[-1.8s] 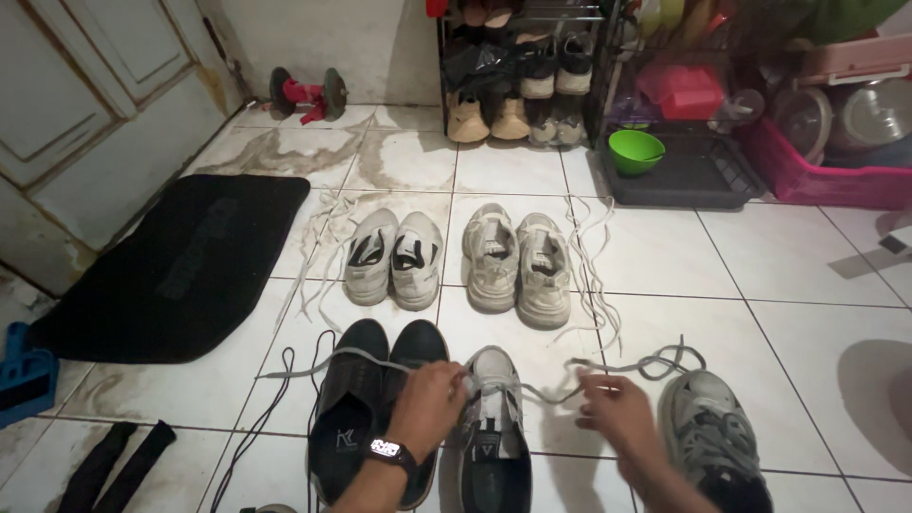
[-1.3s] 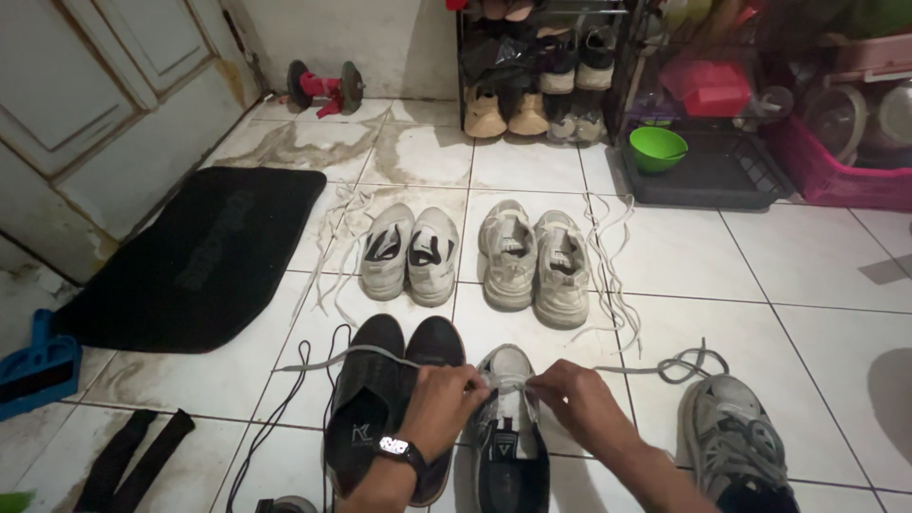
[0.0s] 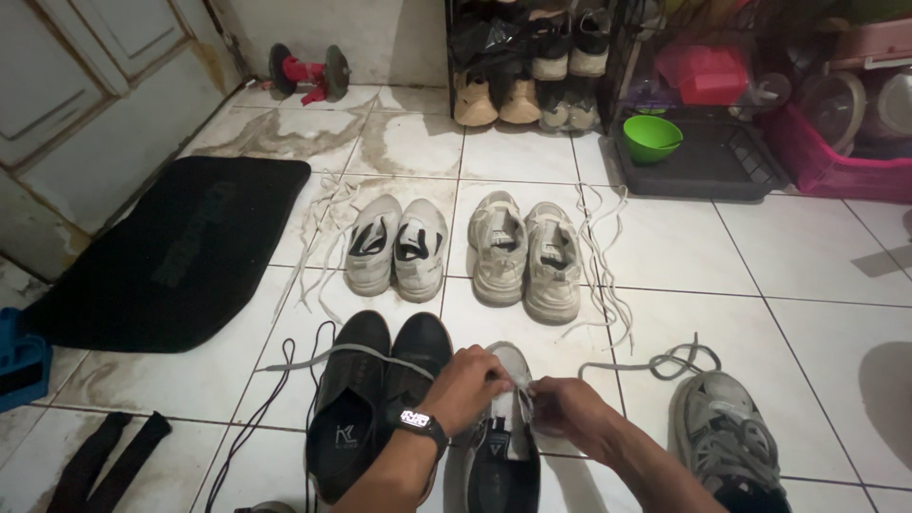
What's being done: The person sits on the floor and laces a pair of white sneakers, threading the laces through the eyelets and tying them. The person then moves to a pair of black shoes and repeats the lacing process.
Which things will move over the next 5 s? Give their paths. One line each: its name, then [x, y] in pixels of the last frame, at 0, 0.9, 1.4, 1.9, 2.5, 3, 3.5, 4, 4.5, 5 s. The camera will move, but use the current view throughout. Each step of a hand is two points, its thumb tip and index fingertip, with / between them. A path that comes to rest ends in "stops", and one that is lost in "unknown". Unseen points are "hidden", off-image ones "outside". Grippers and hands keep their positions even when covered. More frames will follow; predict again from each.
grey shoelace: [519, 388] [499, 381] [501, 383] [501, 378] [512, 380] [556, 348] [684, 55] [607, 129] [499, 386] [488, 385]
left hand: [505, 387]/[502, 382] [470, 363]/[460, 361] [490, 376]/[484, 382] [473, 354]/[466, 362] [445, 320]/[454, 319] [389, 149]/[406, 157] outside outside [433, 378]/[441, 371] [449, 374]/[445, 376]
right hand: [531, 381]/[529, 396] [515, 404]/[514, 372] [533, 392]/[523, 396] [526, 389]/[525, 386] [592, 343]/[580, 337] [653, 213]/[629, 213] outside outside/[653, 30] [533, 380]/[560, 369] [507, 396]/[516, 392]

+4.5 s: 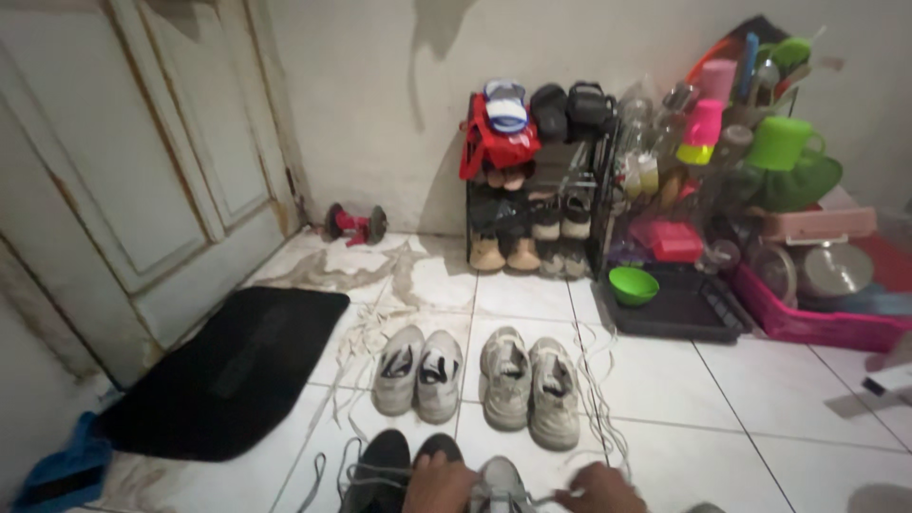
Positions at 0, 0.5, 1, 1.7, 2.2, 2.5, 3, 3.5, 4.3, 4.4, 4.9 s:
grey shoelace: [524, 499] [516, 496] [507, 501] [515, 496] [592, 326] [671, 251] [600, 210] [597, 202] [609, 477] [587, 507] [533, 503]
left hand: [469, 487]/[475, 481] [483, 483]/[479, 485] [392, 454]/[387, 454] [418, 397]/[414, 391] [462, 190]/[457, 185] [476, 49]/[474, 47] outside outside [487, 389]/[484, 383] [488, 433]/[483, 422] outside/[528, 510]
right hand: [554, 496]/[577, 488] [531, 508]/[540, 504] [541, 509]/[544, 510] [639, 480]/[638, 477] [695, 210]/[689, 188] [758, 65]/[733, 56] [664, 66]/[645, 69] [640, 74]/[625, 81] [563, 375]/[564, 376] [550, 429]/[554, 428] outside/[537, 500]

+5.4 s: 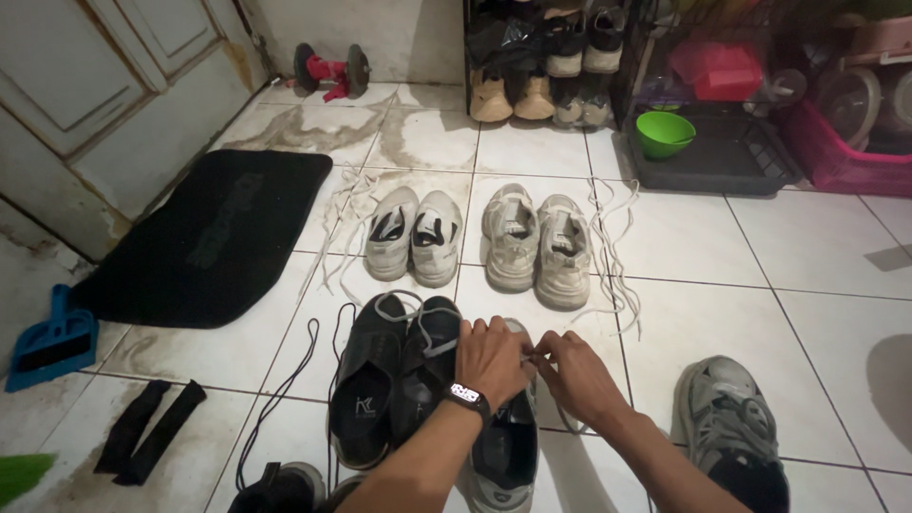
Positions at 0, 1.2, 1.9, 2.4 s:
grey shoelace: [529, 355] [500, 351] [711, 180] hidden
left hand: [529, 366]/[524, 352] [467, 314]/[467, 307] outside unknown
right hand: [537, 361]/[540, 358] [540, 338]/[539, 339] outside unknown

